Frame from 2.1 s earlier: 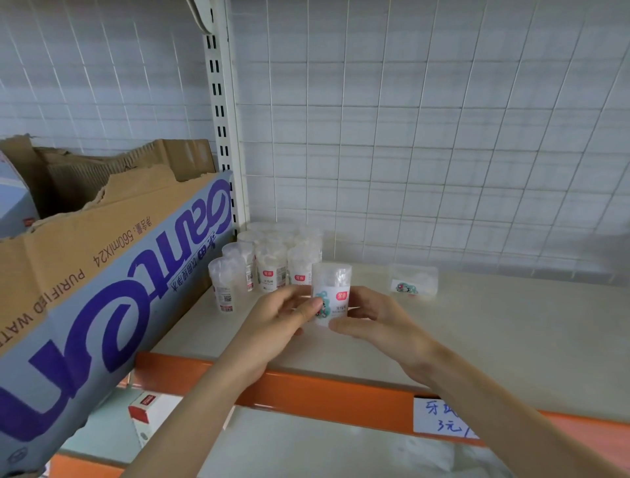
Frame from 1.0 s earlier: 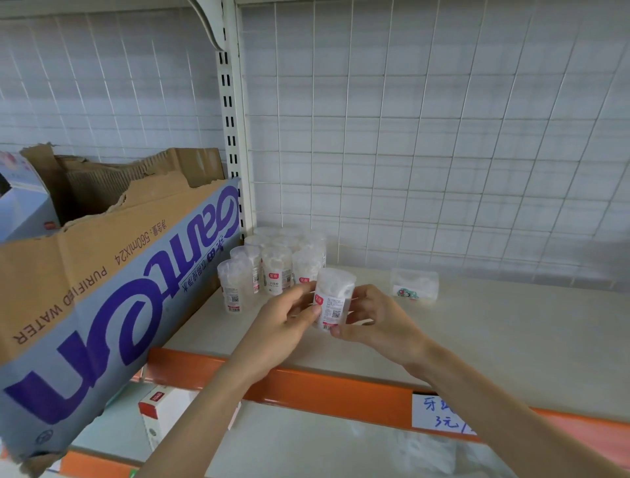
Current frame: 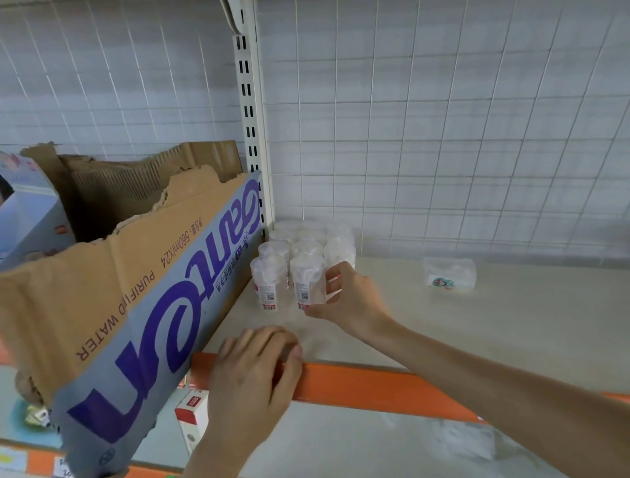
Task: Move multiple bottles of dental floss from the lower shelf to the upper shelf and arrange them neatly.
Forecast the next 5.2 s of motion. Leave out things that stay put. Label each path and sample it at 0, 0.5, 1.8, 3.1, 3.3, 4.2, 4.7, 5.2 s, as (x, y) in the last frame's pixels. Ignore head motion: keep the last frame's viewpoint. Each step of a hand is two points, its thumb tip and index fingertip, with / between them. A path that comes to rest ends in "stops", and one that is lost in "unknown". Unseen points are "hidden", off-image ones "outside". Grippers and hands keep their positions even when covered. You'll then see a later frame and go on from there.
clear round dental floss bottle: (450, 274) (450, 274) (450, 274) (438, 251) (434, 254) (433, 258) (437, 256) (436, 269)
left hand: (295, 348)/(296, 347) (296, 350)/(297, 348) (436, 271)/(433, 262) (426, 245)/(430, 249) (443, 260)/(425, 258) (440, 263)/(421, 241) (436, 258)/(435, 241) (425, 274)/(408, 254)
right hand: (302, 311)/(324, 279) (296, 310)/(320, 281) (460, 258)/(468, 262) (453, 273)/(441, 253) (447, 277)/(437, 268) (450, 274)/(440, 259) (449, 280)/(437, 259) (442, 298)/(439, 278)

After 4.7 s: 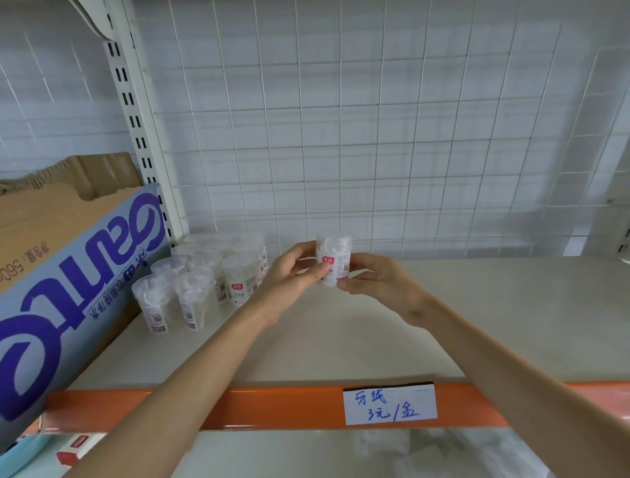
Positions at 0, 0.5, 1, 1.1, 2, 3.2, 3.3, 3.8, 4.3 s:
clear round dental floss bottle: (334, 260) (334, 274) (263, 289) (249, 294) (241, 298) (236, 291) stops
left hand: (327, 264)/(328, 246) (315, 280)/(305, 261) (202, 362)/(214, 362) (198, 361)/(210, 363) (194, 365)/(199, 374) outside/(399, 451) outside outside outside/(427, 468)
right hand: (339, 284)/(331, 264) (335, 303)/(334, 283) (256, 322)/(272, 293) (243, 328)/(259, 298) (224, 330)/(250, 300) (560, 466)/(547, 401) outside/(604, 448) outside outside/(513, 432)

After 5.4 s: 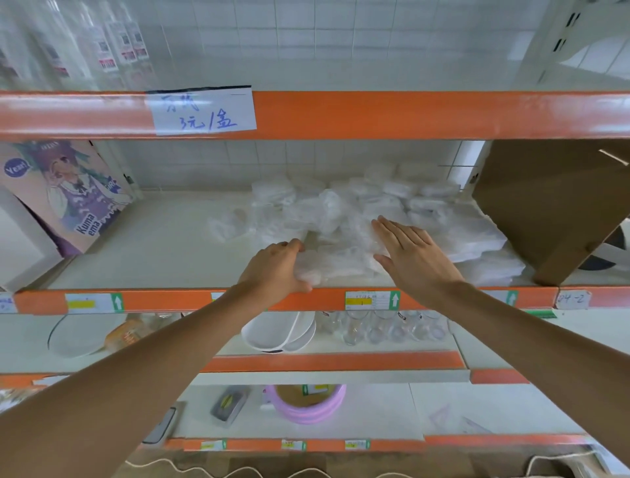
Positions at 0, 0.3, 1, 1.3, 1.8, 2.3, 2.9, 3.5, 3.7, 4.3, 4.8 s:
flat clear dental floss box: (309, 264) (308, 265) (304, 277) (285, 265) (184, 43) outside (229, 12) outside outside (219, 13) (218, 22)
flat clear dental floss box: (370, 235) (370, 235) (370, 257) (370, 243) (353, 99) (315, 19) (301, 22) stops
left hand: (312, 286)/(302, 245) (314, 278)/(302, 244) (309, 300)/(300, 256) (295, 287)/(291, 234) (228, 115)/(221, 14) (219, 19)/outside (251, 46)/(241, 16) (236, 35)/outside outside (205, 6)/(209, 17) (208, 11)/(215, 9)
right hand: (379, 256)/(380, 223) (382, 256)/(383, 225) (400, 293)/(380, 245) (424, 299)/(388, 223) (404, 176)/(382, 69) (313, 24)/outside (289, 20)/(301, 30) outside (247, 2)/outside (249, 39)/(243, 11) (238, 15)/(237, 7)

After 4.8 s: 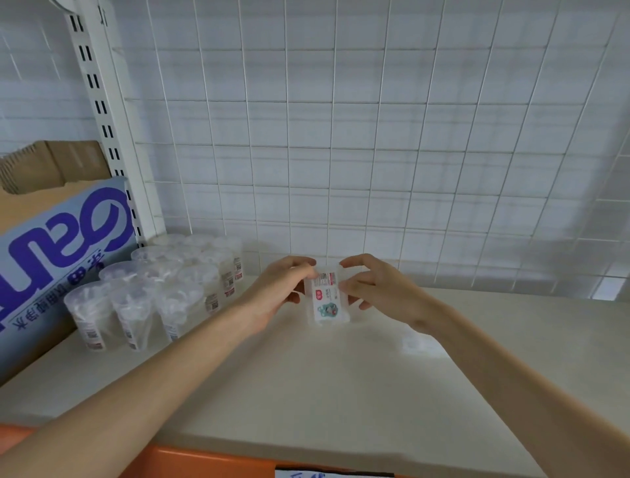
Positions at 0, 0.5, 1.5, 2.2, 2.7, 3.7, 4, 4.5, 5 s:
flat clear dental floss box: (326, 298) (334, 284) (299, 282) (293, 277) (291, 276) (278, 270) stops
flat clear dental floss box: (422, 342) (422, 342) (405, 318) (377, 312) (369, 306) (348, 280) (343, 272) (336, 267) (347, 278)
left hand: (313, 274)/(318, 267) (346, 318)/(330, 260) (304, 291)/(304, 272) (306, 297)/(305, 265) (306, 298)/(302, 265) (329, 279)/(332, 277) (323, 274)/(323, 271) (308, 249)/(318, 275) (325, 276)/(331, 253)
right hand: (342, 284)/(339, 269) (343, 294)/(345, 272) (372, 326)/(367, 287) (365, 327)/(368, 285) (359, 322)/(359, 283) (340, 283)/(351, 247) (361, 265)/(356, 265) (360, 279)/(355, 257) (359, 271)/(353, 258)

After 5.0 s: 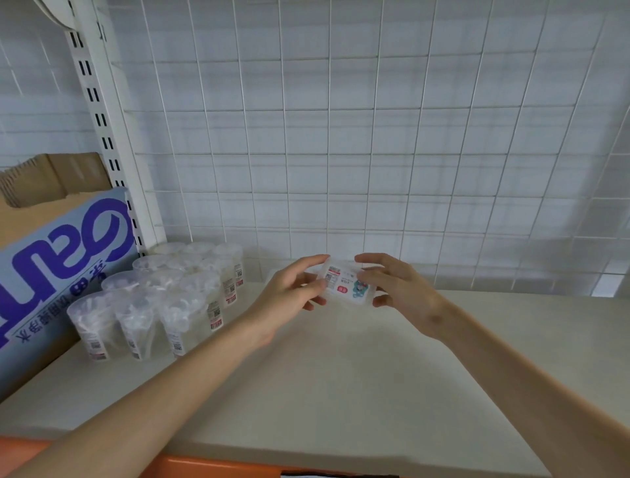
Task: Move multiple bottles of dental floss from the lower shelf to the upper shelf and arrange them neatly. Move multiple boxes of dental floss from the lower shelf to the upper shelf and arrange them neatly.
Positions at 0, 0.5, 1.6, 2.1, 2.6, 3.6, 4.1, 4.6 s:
flat clear dental floss box: (277, 276) (277, 276) (292, 279) (288, 278) stops
flat clear dental floss box: (348, 282) (345, 273) (348, 294) (336, 281) (335, 281) (339, 290) stops
left hand: (326, 281)/(331, 257) (328, 280)/(327, 266) (291, 301)/(297, 275) (291, 301)/(297, 275) (293, 300)/(299, 273) (415, 381)/(373, 312) outside outside
right hand: (359, 275)/(353, 262) (347, 288)/(351, 259) (345, 308)/(342, 287) (330, 306)/(329, 272) (330, 309)/(330, 271) (480, 389)/(484, 332) outside outside

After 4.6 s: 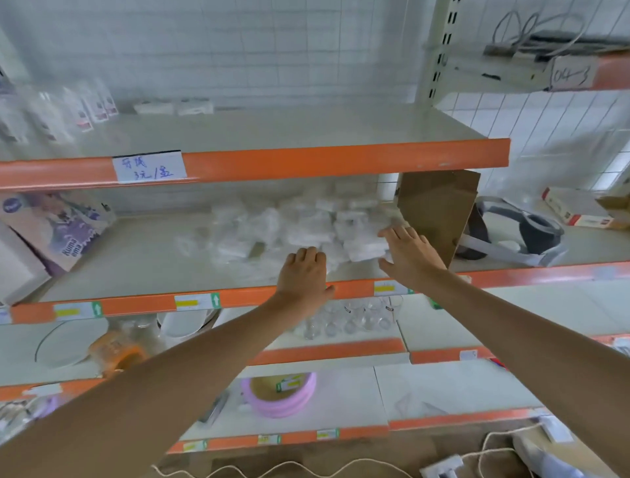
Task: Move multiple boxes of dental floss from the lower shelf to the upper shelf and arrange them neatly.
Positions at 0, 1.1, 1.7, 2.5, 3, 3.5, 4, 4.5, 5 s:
flat clear dental floss box: (317, 262) (302, 265) (222, 217) (198, 96) (233, 96) (233, 98) (236, 90) (232, 94) (237, 98)
flat clear dental floss box: (367, 247) (355, 240) (278, 212) (243, 107) (253, 119) stops
left hand: (334, 281)/(320, 257) (293, 279)/(292, 240) (208, 233)/(213, 188) (186, 98)/(185, 71) (221, 99)/(220, 67) (223, 96)/(214, 57) (194, 57)/(208, 82) (208, 73)/(211, 77) (209, 80)/(214, 61)
right hand: (379, 257)/(379, 232) (348, 253)/(353, 228) (261, 231)/(270, 195) (226, 113)/(235, 92) (226, 42)/(237, 60) (233, 68)/(234, 71) (236, 63)/(240, 60) (231, 84)/(225, 60) (236, 72)/(233, 66)

